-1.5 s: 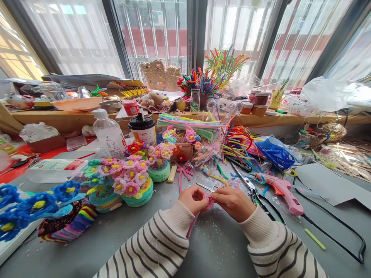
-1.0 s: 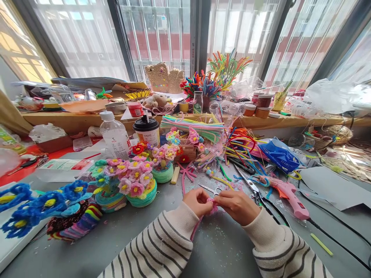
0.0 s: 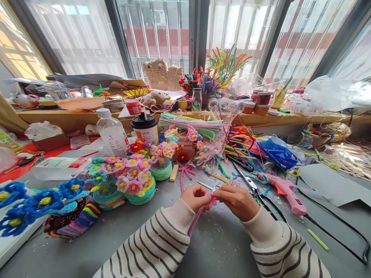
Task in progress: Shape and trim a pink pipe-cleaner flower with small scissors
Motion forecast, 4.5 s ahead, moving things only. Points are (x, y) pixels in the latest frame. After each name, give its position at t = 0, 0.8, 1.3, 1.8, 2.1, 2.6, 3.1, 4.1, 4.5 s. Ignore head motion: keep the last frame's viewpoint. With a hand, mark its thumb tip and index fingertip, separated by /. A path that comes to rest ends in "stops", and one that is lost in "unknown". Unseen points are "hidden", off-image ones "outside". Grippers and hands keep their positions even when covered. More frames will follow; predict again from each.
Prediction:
pink pipe-cleaner flower: (212, 200) (208, 193) (211, 193) (211, 189) (212, 190) (215, 191) (217, 191) (212, 186) (215, 191)
left hand: (216, 196)/(208, 197) (212, 190)/(207, 191) (213, 189)/(211, 189) (214, 192)/(209, 188) (216, 194)/(212, 190) (218, 196)/(215, 195) (219, 197)/(215, 197) (214, 190)/(215, 193) (219, 198)/(219, 198)
right hand: (219, 195)/(212, 199) (213, 193)/(210, 194) (216, 190)/(213, 192) (216, 188)/(210, 187) (215, 188)/(211, 189) (215, 187)/(215, 195) (218, 188)/(216, 193) (216, 190)/(215, 191) (219, 192)/(219, 195)

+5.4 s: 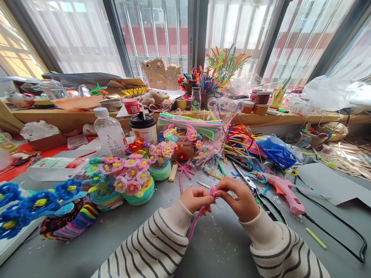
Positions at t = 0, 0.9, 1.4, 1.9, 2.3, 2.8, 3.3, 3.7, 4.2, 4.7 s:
pink pipe-cleaner flower: (213, 192) (214, 189) (213, 184) (212, 185) (212, 186) (211, 186) (211, 186) (210, 183) (211, 187) (210, 194)
left hand: (219, 198)/(212, 204) (208, 190)/(212, 186) (214, 193)/(216, 181) (210, 189)/(212, 183) (210, 190)/(212, 185) (209, 189)/(212, 186) (209, 190)/(211, 188) (212, 190)/(210, 180) (212, 188)/(210, 183) (210, 185)/(213, 189)
right hand: (217, 192)/(217, 196) (222, 190)/(217, 200) (218, 188)/(216, 189) (216, 189)/(211, 185) (216, 188)/(210, 184) (216, 191)/(209, 185) (215, 190)/(208, 186) (216, 188)/(210, 183) (219, 179)/(212, 180) (217, 183)/(212, 186)

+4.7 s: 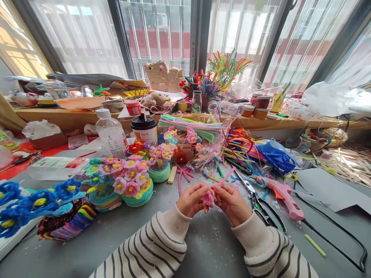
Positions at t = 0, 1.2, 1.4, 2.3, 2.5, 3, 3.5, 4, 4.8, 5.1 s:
pink pipe-cleaner flower: (209, 198) (190, 194) (185, 192) (196, 191) (198, 189) (199, 188) (202, 193) (204, 197) stops
small silver scissors: (213, 198) (213, 198) (213, 198) (214, 197) (214, 186) (211, 189) (209, 196) stops
left hand: (209, 189)/(212, 193) (190, 179)/(195, 196) (185, 177)/(189, 193) (192, 180)/(198, 188) (199, 182)/(199, 185) (201, 183)/(199, 180) (205, 184)/(202, 185) (207, 186)/(204, 192) (206, 186)/(205, 194) (207, 186)/(206, 195)
right hand: (216, 187)/(211, 189) (230, 178)/(228, 177) (234, 175)/(233, 174) (219, 203)/(218, 206) (211, 194)/(213, 198) (206, 196)/(209, 202) (204, 202)/(206, 209) (201, 202)/(214, 211) (202, 201)/(212, 211) (205, 200)/(209, 212)

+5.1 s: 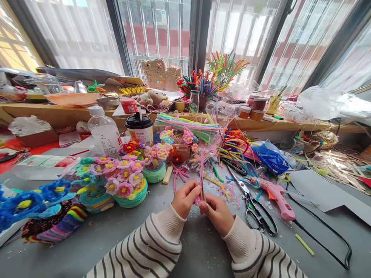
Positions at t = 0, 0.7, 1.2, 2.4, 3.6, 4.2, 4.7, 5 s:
pink pipe-cleaner flower: (199, 201) (198, 202) (199, 206) (199, 207) (198, 208) (199, 211) (197, 213) (198, 215)
right hand: (199, 202)/(204, 214) (196, 202)/(208, 212) (199, 201)/(203, 215) (203, 201)/(205, 214) (199, 201)/(209, 211) stops

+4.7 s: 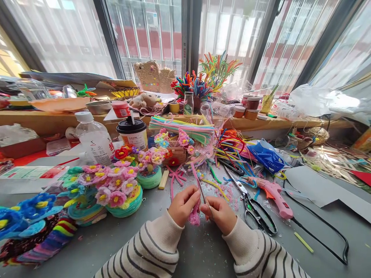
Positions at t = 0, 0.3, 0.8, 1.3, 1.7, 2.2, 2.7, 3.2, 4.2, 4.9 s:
pink pipe-cleaner flower: (195, 218) (196, 219) (193, 224) (194, 222) (193, 231) (194, 231) (194, 229) (193, 234) (194, 237) (194, 239)
left hand: (200, 192)/(197, 203) (199, 191)/(196, 200) (199, 191)/(197, 201) (198, 189)/(196, 199) (200, 194)/(195, 204) (200, 194)/(197, 204) (199, 192)/(197, 202) (201, 197)/(197, 206) (204, 199)/(199, 209) (205, 201)/(200, 210)
right hand: (201, 204)/(211, 215) (197, 206)/(210, 215) (197, 207)/(206, 219) (196, 207)/(209, 216) (201, 204)/(207, 220) (202, 207)/(207, 224) (196, 208)/(210, 216) stops

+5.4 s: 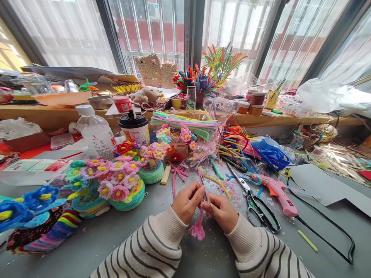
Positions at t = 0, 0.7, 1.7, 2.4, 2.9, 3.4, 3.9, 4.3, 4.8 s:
pink pipe-cleaner flower: (198, 231) (194, 236) (197, 233) (198, 235) (197, 240) (195, 244) (194, 238) stops
left hand: (205, 189)/(201, 199) (206, 192)/(202, 203) (204, 191)/(201, 201) (205, 193)/(201, 203) (207, 194)/(205, 205) stops
right hand: (201, 202)/(210, 213) (206, 203)/(207, 214) (201, 202)/(212, 212) (202, 200)/(211, 213) (208, 198)/(207, 213) stops

